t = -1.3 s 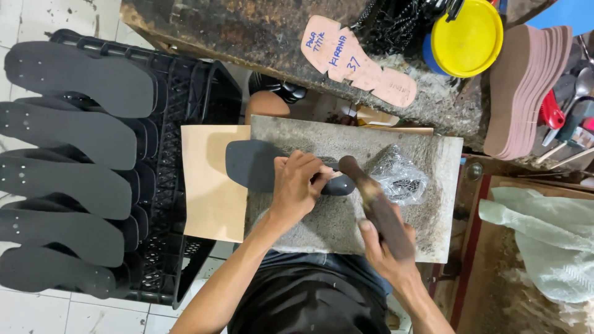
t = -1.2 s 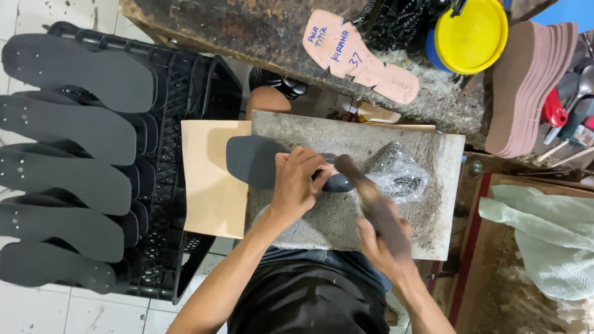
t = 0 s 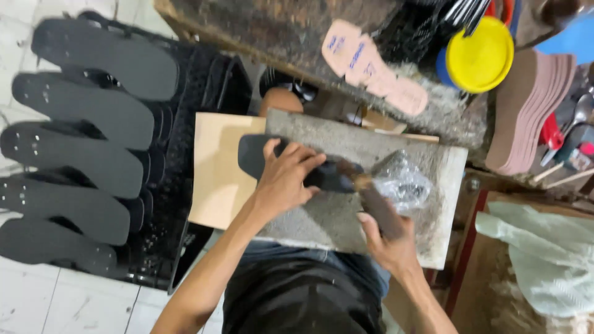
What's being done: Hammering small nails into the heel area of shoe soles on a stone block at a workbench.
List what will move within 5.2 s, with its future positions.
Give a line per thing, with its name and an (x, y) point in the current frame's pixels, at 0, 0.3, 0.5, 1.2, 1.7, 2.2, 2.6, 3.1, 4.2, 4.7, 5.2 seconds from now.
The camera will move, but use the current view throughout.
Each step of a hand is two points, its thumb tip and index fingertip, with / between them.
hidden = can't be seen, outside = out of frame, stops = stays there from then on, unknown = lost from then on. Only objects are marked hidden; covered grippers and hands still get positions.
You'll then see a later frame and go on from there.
hammer with dark handle: (373, 199) (362, 202) (357, 245) (350, 242) (350, 242) (350, 242) (342, 242) (384, 245) (383, 216) (438, 276) (365, 212)
small metal nail: hidden hidden hidden hidden (410, 194) (345, 227) (342, 177) (345, 181) (340, 185) hidden hidden
left hand: (317, 194)/(321, 162) (314, 192)/(321, 161) (318, 190)/(327, 162) (328, 186)/(343, 169) (346, 194)/(350, 182) (345, 231)/(348, 218) (338, 181)/(337, 177) (341, 179)/(340, 179) (336, 184)/(337, 183) (318, 189)/(325, 157) (315, 189)/(324, 160)
right hand: (364, 221)/(372, 224) (352, 220)/(366, 199) (359, 253)/(366, 247) (395, 190)/(398, 189) (409, 194)/(408, 193) (354, 230)/(347, 220) (333, 259)/(345, 238) (373, 254)/(375, 241) (367, 231)/(368, 224) (418, 269)/(401, 235) (349, 222)/(350, 206)

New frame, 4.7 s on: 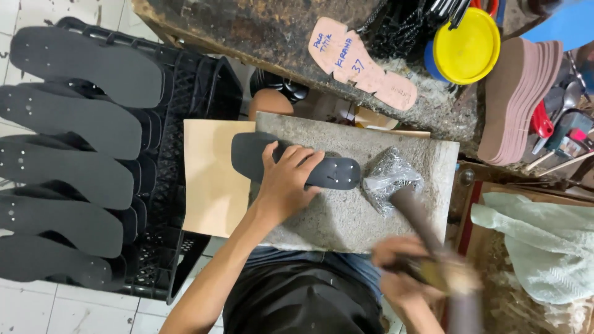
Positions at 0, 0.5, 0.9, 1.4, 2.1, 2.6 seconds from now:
hammer with dark handle: (434, 271) (361, 209) (366, 210) (324, 237) (293, 268) (293, 268)
black shoe sole: (293, 165) (292, 168) (292, 162) (267, 184) (41, 292) (40, 277)
left hand: (315, 187)/(320, 155) (312, 186)/(319, 158) (312, 183)/(318, 154) (297, 193)/(261, 156) (24, 288)/outside (15, 274)/(7, 277)
right hand: (415, 264)/(398, 230) (345, 219)/(346, 203) (349, 222)/(352, 189) (316, 248)/(323, 224) (92, 309)/(95, 274) (77, 297)/(79, 273)

